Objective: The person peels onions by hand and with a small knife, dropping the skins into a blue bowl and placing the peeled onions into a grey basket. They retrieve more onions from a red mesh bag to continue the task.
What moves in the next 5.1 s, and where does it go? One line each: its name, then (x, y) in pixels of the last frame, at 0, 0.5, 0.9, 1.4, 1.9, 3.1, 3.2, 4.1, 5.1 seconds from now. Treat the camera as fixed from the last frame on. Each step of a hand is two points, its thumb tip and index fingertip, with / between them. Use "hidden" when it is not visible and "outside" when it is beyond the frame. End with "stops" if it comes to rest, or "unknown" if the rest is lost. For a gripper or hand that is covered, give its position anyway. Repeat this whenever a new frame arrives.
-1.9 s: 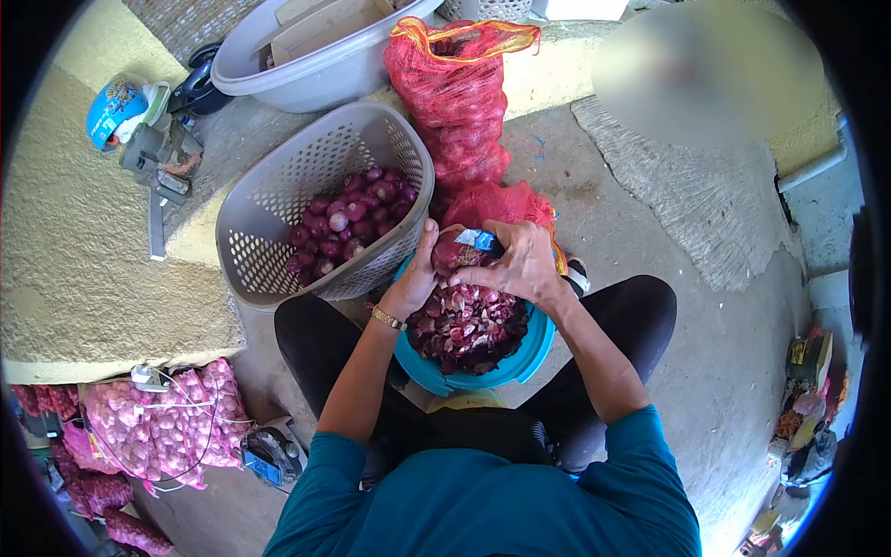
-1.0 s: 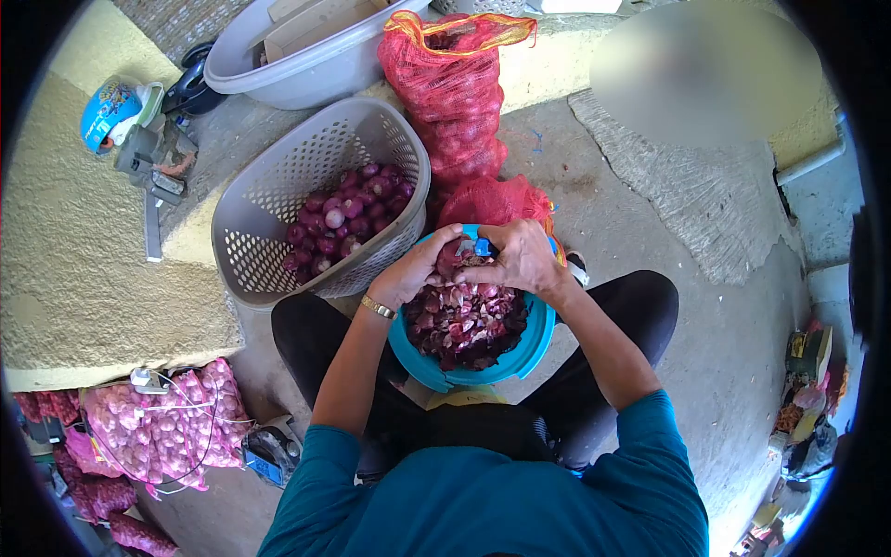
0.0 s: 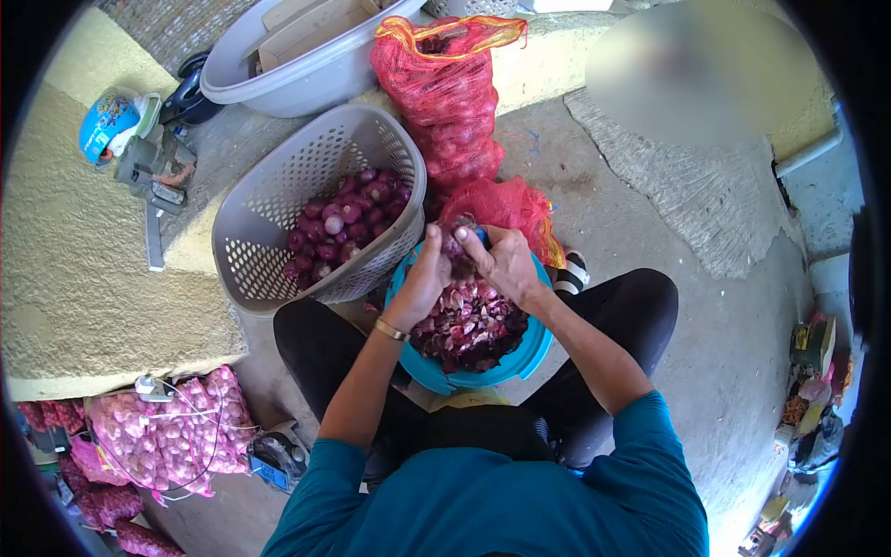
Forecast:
red onion: (457, 240) (454, 250) (451, 235) (453, 233) (448, 220) (427, 223) (434, 224) (455, 234) (458, 229)
small blue-handled knife: (482, 235) (476, 248) (477, 239) (479, 234) (479, 227) (492, 219) (482, 222) (478, 228) (503, 227)
left hand: (427, 226)/(470, 231) (435, 215)/(457, 246) (435, 211)/(458, 229) (429, 213)/(456, 214) (451, 234)/(440, 200) (397, 207)/(424, 207) (407, 208)/(433, 208) (470, 238)/(467, 231) (467, 240)/(455, 215)
right hand: (457, 234)/(476, 251) (451, 262)/(489, 250) (451, 241)/(470, 245) (449, 247)/(486, 245) (467, 217)/(470, 237) (493, 232)/(499, 225) (489, 238)/(494, 230) (501, 245)/(499, 236) (483, 241)/(489, 230)

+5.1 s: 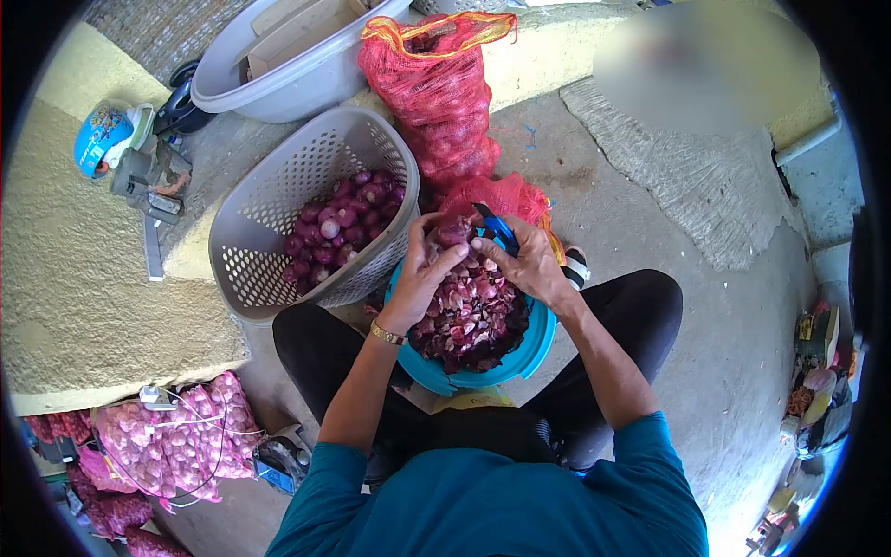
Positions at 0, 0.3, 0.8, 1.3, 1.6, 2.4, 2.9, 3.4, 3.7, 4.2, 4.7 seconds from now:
red onion: (451, 233) (441, 227) (442, 230) (451, 238) (445, 251) (443, 230) (443, 238) (442, 242) (432, 228) (445, 244) (439, 245)
small blue-handled knife: (497, 228) (489, 230) (478, 235) (480, 240) (511, 234) (487, 200) (476, 229) (474, 242) (471, 278) (479, 226) (479, 234)
left hand: (460, 244)/(448, 217) (450, 231)/(443, 210) (450, 230)/(448, 220) (457, 237)/(458, 234) (452, 254)/(453, 243) (429, 227)/(448, 214) (414, 226)/(449, 219) (420, 226)/(455, 229) (399, 214)/(440, 215) (422, 223)/(451, 223) (409, 221)/(447, 225)
right hand: (477, 244)/(483, 232) (471, 241)/(476, 235) (480, 247)/(495, 238) (486, 254)/(498, 246) (510, 247)/(519, 240) (481, 213)/(492, 212) (450, 257)/(484, 238) (452, 255)/(480, 255) (454, 297)/(478, 268) (453, 247)/(475, 230) (455, 251)/(491, 242)

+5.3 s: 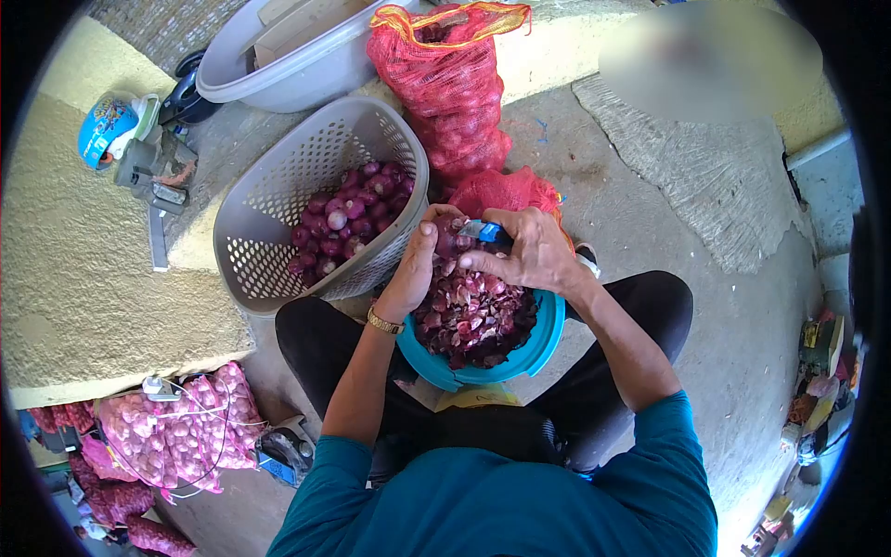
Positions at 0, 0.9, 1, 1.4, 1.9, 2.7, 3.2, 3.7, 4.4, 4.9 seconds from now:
left hand: (422, 220)/(460, 217) (423, 213)/(467, 227) (421, 214)/(469, 229) (424, 211)/(473, 231) (427, 214)/(468, 230) (430, 213)/(455, 201) (426, 215)/(453, 197) (438, 219)/(449, 196) (426, 213)/(446, 189) (420, 211)/(439, 191)
right hand: (463, 263)/(499, 242) (456, 280)/(496, 246) (455, 280)/(496, 247) (454, 283)/(494, 242) (454, 279)/(494, 245) (463, 244)/(500, 228) (461, 250)/(491, 239) (467, 244)/(498, 218) (463, 258)/(488, 240) (466, 266)/(494, 230)

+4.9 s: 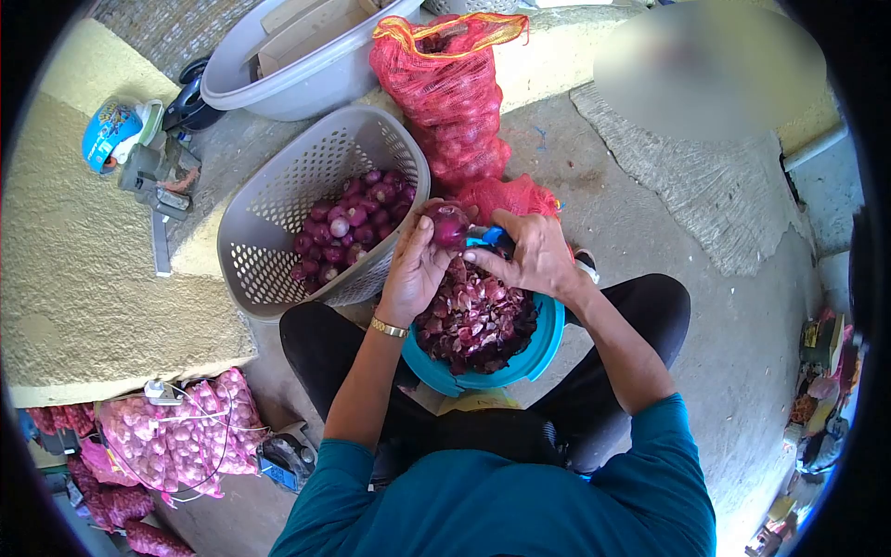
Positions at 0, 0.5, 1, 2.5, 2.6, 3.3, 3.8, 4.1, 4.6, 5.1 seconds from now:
small blue-handled knife: (491, 237) (496, 235) (485, 245) (490, 278) (490, 272) (489, 233) stops
left hand: (422, 217)/(441, 198) (423, 219)/(445, 198) (441, 234)/(435, 192) (414, 216)/(436, 192) (413, 215)/(433, 192) (464, 257)/(450, 209) (470, 265)/(452, 209) (453, 252)/(450, 203) (442, 235)/(452, 197) (443, 236)/(458, 205)
right hand: (467, 270)/(494, 236) (470, 255)/(478, 229) (474, 269)/(482, 243) (477, 302)/(494, 272) (478, 303)/(492, 269) (476, 242)/(488, 242) (475, 241)/(491, 247) (472, 242)/(488, 247) (467, 260)/(487, 220) (467, 262)/(489, 226)

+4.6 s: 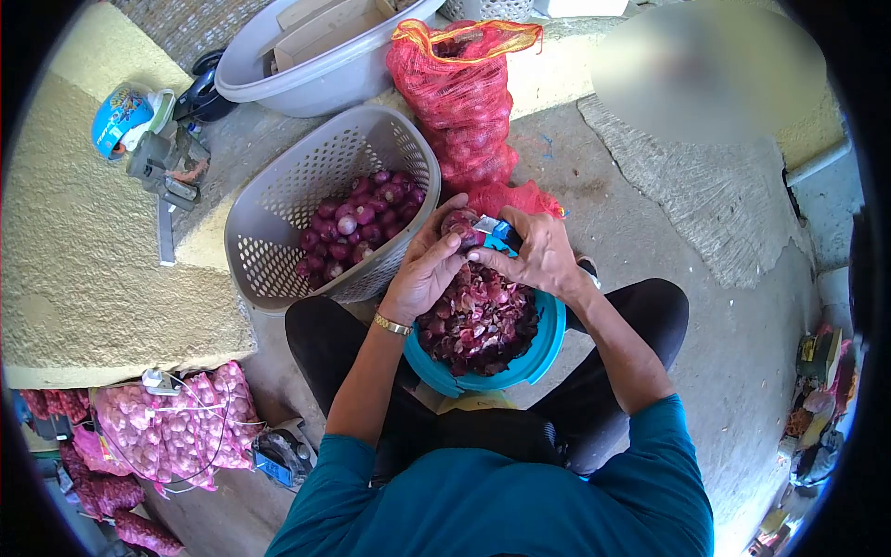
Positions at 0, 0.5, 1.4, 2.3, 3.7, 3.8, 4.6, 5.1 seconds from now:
small blue-handled knife: (500, 231) (499, 233) (496, 235) (502, 239) (498, 242) (497, 255) (501, 235) (503, 232)
right hand: (477, 259)/(497, 221) (476, 261)/(498, 227) (475, 251)/(501, 243) (478, 269)/(504, 237) (475, 256)/(504, 252) (478, 272)/(506, 257) (479, 250)/(503, 231) (483, 244)/(502, 234)

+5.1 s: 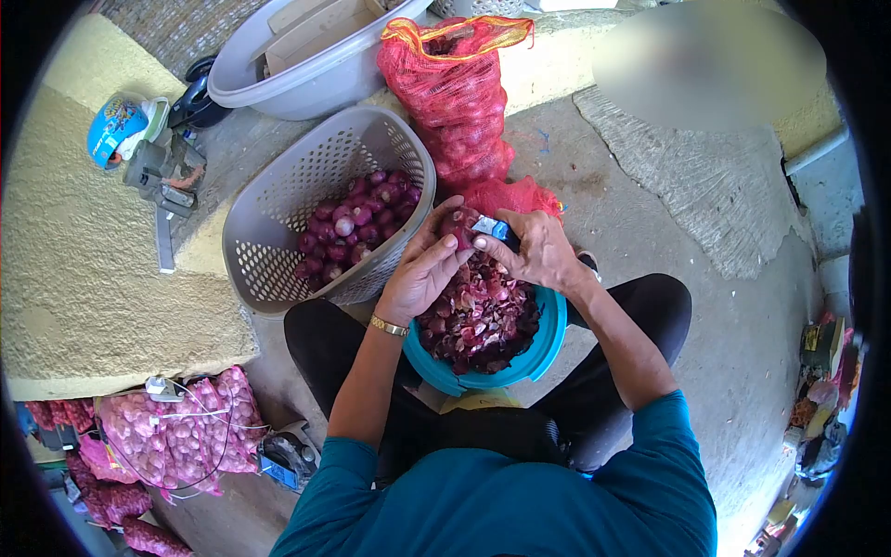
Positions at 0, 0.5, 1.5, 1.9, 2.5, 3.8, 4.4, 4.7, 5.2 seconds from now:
red onion: (461, 227) (464, 227) (467, 234) (466, 236) (406, 242) (296, 310) (329, 313) (332, 313) (336, 309)
small blue-handled knife: (498, 230) (498, 244) (500, 232) (498, 235) (447, 241) (368, 281) (355, 295) (358, 292) (365, 283)
left hand: (451, 236)/(460, 199) (451, 233)/(463, 201) (460, 243)/(473, 209) (457, 244)/(472, 212) (396, 251)/(411, 213) (266, 310)/(291, 277) (302, 314)/(327, 282) (303, 313)/(327, 280) (309, 309)/(334, 278)
right hand: (479, 243)/(498, 232) (479, 260)/(492, 245) (477, 265)/(507, 232) (475, 266)/(502, 236) (422, 259)/(448, 246) (360, 299)/(366, 283) (345, 322)/(345, 289) (345, 317)/(351, 291) (352, 298)/(353, 282)

